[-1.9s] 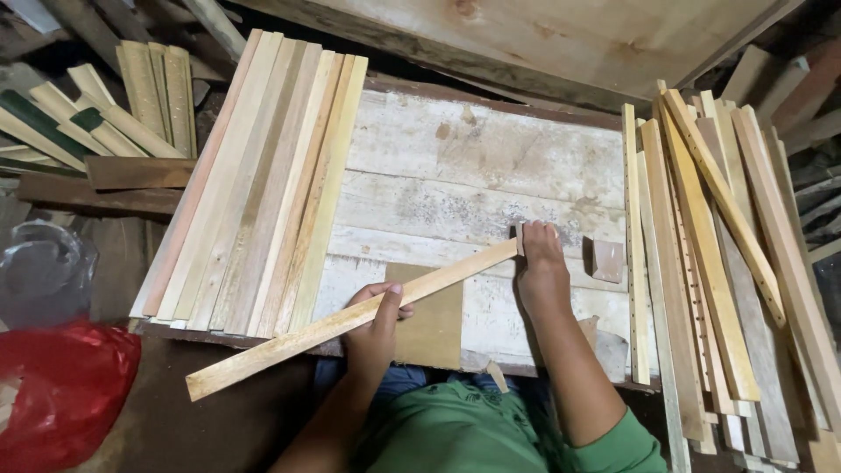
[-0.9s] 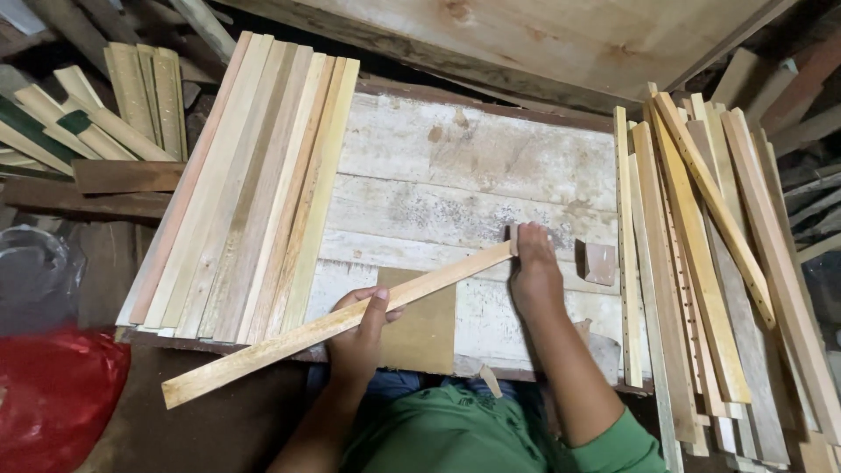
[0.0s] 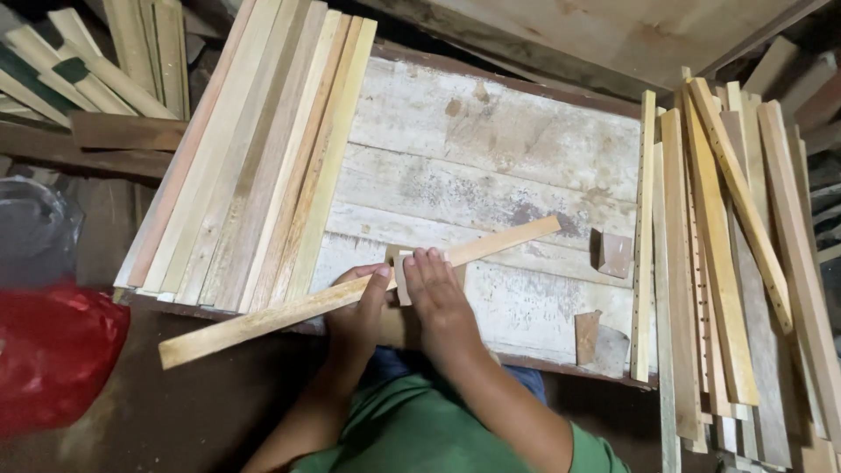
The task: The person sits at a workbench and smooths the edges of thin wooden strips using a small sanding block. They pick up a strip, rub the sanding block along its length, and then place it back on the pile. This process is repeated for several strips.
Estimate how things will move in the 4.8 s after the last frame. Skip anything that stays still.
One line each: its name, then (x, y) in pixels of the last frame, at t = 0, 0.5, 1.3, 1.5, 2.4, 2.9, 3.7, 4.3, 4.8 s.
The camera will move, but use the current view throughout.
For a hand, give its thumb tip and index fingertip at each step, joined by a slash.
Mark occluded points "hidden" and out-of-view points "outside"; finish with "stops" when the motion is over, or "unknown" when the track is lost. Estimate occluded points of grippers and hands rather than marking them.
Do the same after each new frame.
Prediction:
tan wooden strip with drilled holes: (365, 286) (364, 287) (367, 293) (364, 289) (366, 290) (372, 297) (386, 294) (383, 294) (378, 294)
small folded sandpaper pad: (406, 276) (396, 275) (470, 247) (532, 220) (489, 240) (442, 277) (545, 228) (521, 236) (536, 232)
left hand: (386, 266)/(386, 265) (381, 266)/(381, 266) (376, 274)/(386, 280) (391, 278)/(390, 268) (392, 283)/(392, 273) (392, 287)/(390, 275) (403, 285)/(403, 272) stops
right hand: (422, 296)/(407, 259) (414, 294)/(399, 258) (476, 266)/(474, 232) (537, 243)/(541, 210) (492, 260)/(494, 225) (468, 309)/(446, 262) (546, 256)/(554, 223) (522, 262)/(527, 227) (542, 257)/(547, 225)

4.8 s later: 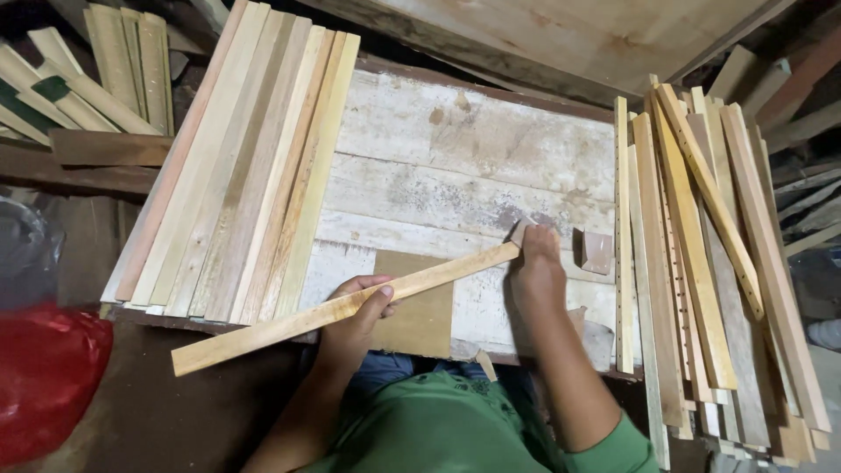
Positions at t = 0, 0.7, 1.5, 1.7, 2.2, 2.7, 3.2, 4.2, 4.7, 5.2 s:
tan wooden strip with drilled holes: (371, 298) (362, 299) (370, 308) (367, 308) (360, 307) (357, 313) (360, 306) (304, 192) (420, 168) (453, 259)
small folded sandpaper pad: (522, 234) (409, 289) (543, 237) (460, 257) (499, 244) (513, 251) (525, 248) (502, 293) (505, 299) (522, 267)
left hand: (391, 287)/(390, 278) (387, 287)/(389, 281) (400, 302)/(402, 290) (404, 299)/(403, 289) (394, 291)/(396, 291) (399, 309)/(391, 306) (390, 308)/(381, 306) (442, 280)/(436, 268) (447, 258)/(451, 276) (435, 304)/(437, 321)
right hand: (529, 257)/(532, 226) (431, 322)/(412, 279) (546, 274)/(547, 230) (481, 305)/(470, 251) (509, 275)/(508, 237) (519, 275)/(522, 247) (532, 277)/(533, 245) (478, 307)/(481, 289) (522, 292)/(514, 291) (521, 278)/(527, 263)

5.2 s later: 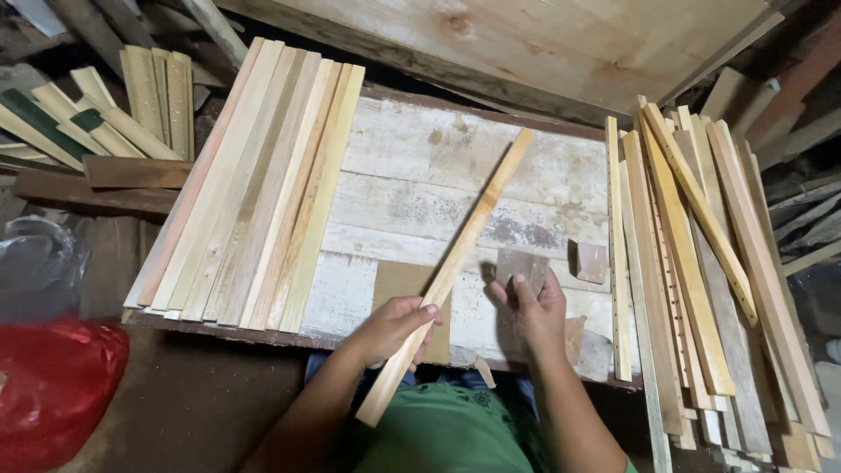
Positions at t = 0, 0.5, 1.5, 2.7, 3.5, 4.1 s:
tan wooden strip with drilled holes: (453, 263) (418, 279) (387, 281) (384, 284) (390, 274) (394, 273)
small folded sandpaper pad: (520, 272) (504, 225) (488, 218) (445, 256) (500, 199) (505, 196)
left hand: (437, 305)/(439, 323) (370, 300)/(398, 292) (386, 278)/(386, 260) (383, 278)/(389, 267) (393, 269)/(398, 256) (395, 271)/(400, 257)
right hand: (519, 282)/(526, 268) (519, 257)/(508, 214) (493, 237)/(498, 207) (455, 282)/(452, 246) (504, 218)/(511, 188) (508, 215)/(516, 184)

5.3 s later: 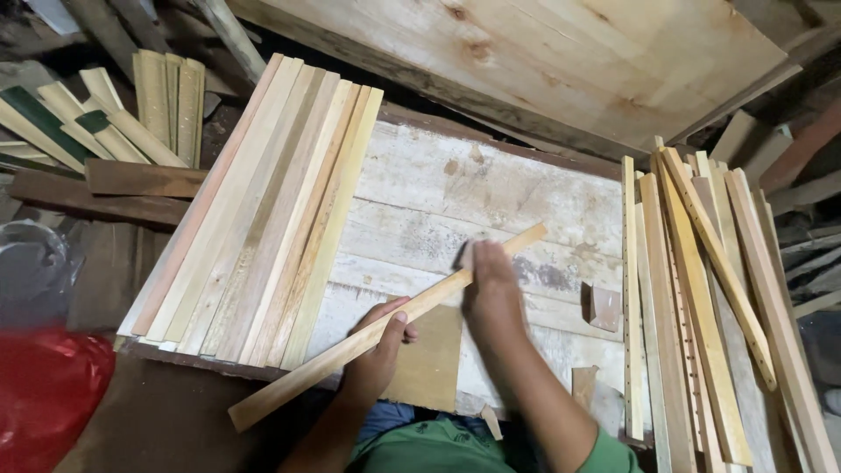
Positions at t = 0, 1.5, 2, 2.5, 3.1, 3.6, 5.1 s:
tan wooden strip with drilled holes: (398, 317) (407, 320) (414, 322) (406, 318) stops
small folded sandpaper pad: (472, 255) (541, 225) (530, 251) (532, 242) (534, 232) (523, 239) (468, 266)
left hand: (402, 314)/(410, 298) (418, 328)/(413, 318) (423, 334)/(417, 326) (410, 318)/(415, 299) stops
right hand: (491, 281)/(481, 241) (546, 239)/(552, 214) (541, 270)/(541, 241) (538, 263)/(545, 233) (536, 255)/(547, 222) (528, 260)/(537, 228) (484, 289)/(478, 252)

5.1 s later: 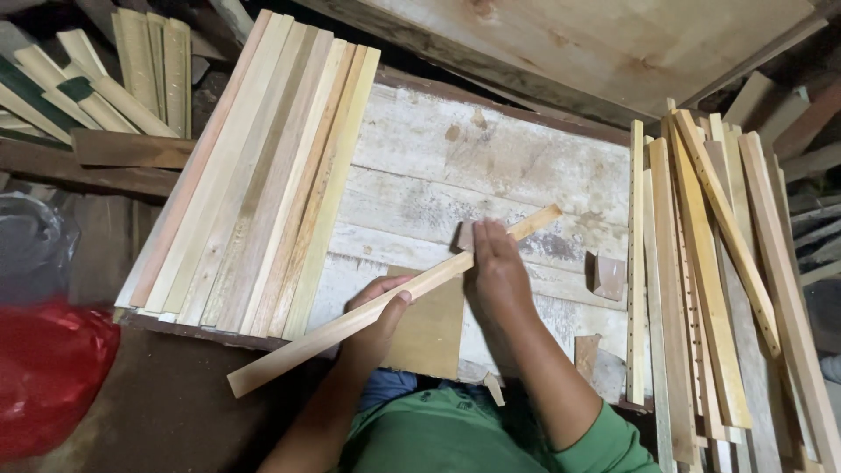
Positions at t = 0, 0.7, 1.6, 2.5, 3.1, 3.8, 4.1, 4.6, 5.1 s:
tan wooden strip with drilled holes: (405, 292) (402, 289) (402, 301) (407, 298) (408, 299) (402, 290) (408, 273) (332, 193) (301, 164)
small folded sandpaper pad: (469, 236) (538, 209) (515, 231) (441, 285) (451, 273) (528, 265) (465, 272) (362, 169) (307, 198)
left hand: (409, 292)/(412, 276) (410, 291)/(398, 272) (418, 302)/(419, 290) (413, 301)/(407, 296) (410, 307)/(410, 303) (408, 299)/(401, 293) (415, 283)/(404, 279) (284, 345)/(275, 337) (270, 298)/(255, 302)
right hand: (485, 260)/(480, 222) (543, 233)/(551, 201) (535, 245)/(519, 219) (446, 307)/(447, 274) (477, 300)/(457, 261) (538, 268)/(524, 268) (454, 240)/(447, 247) (339, 137)/(342, 151) (281, 179)/(320, 168)

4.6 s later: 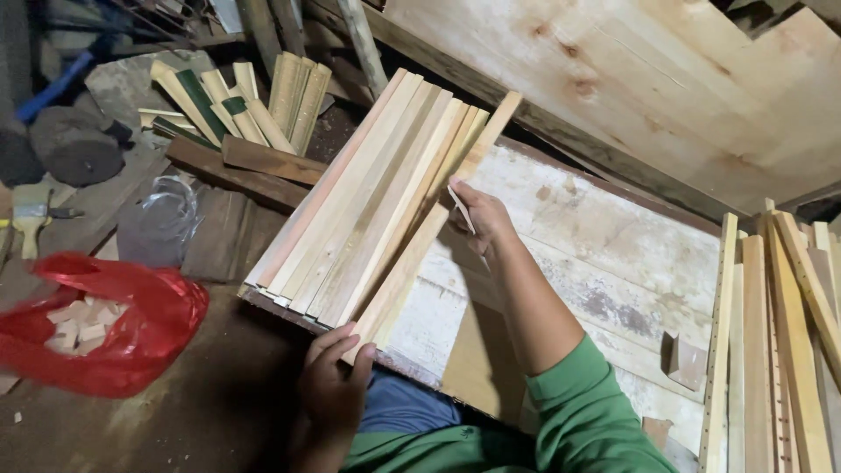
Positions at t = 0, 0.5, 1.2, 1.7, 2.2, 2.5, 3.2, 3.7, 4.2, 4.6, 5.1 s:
tan wooden strip with drilled holes: (432, 225) (411, 195) (409, 204) stops
small folded sandpaper pad: (461, 209) (406, 225) (395, 258) (593, 353) (717, 440) (721, 447) (621, 300) (587, 281) (598, 279) (576, 290) (547, 303)
pale yellow wooden strip: (719, 347) (719, 347) (719, 347) (719, 347) (719, 347) (720, 357) (496, 355) (462, 314) (463, 340) stops
left hand: (367, 348)/(360, 339) (365, 303)/(355, 303) (319, 291)/(269, 281) (543, 375)/(539, 343) (704, 425)/(698, 431) (718, 412)/(698, 396) (446, 384)/(468, 357) (502, 305)/(506, 295) (493, 327)/(501, 321) stops
right hand: (450, 179)/(446, 191) (393, 204)/(420, 201) (382, 239)/(399, 236) (603, 352)/(609, 355) (726, 452)/(730, 459) (740, 451)/(732, 453) (624, 320)/(629, 287) (587, 297)/(592, 270) (600, 292)/(610, 266) (571, 312)/(592, 284) (552, 334)/(560, 297)

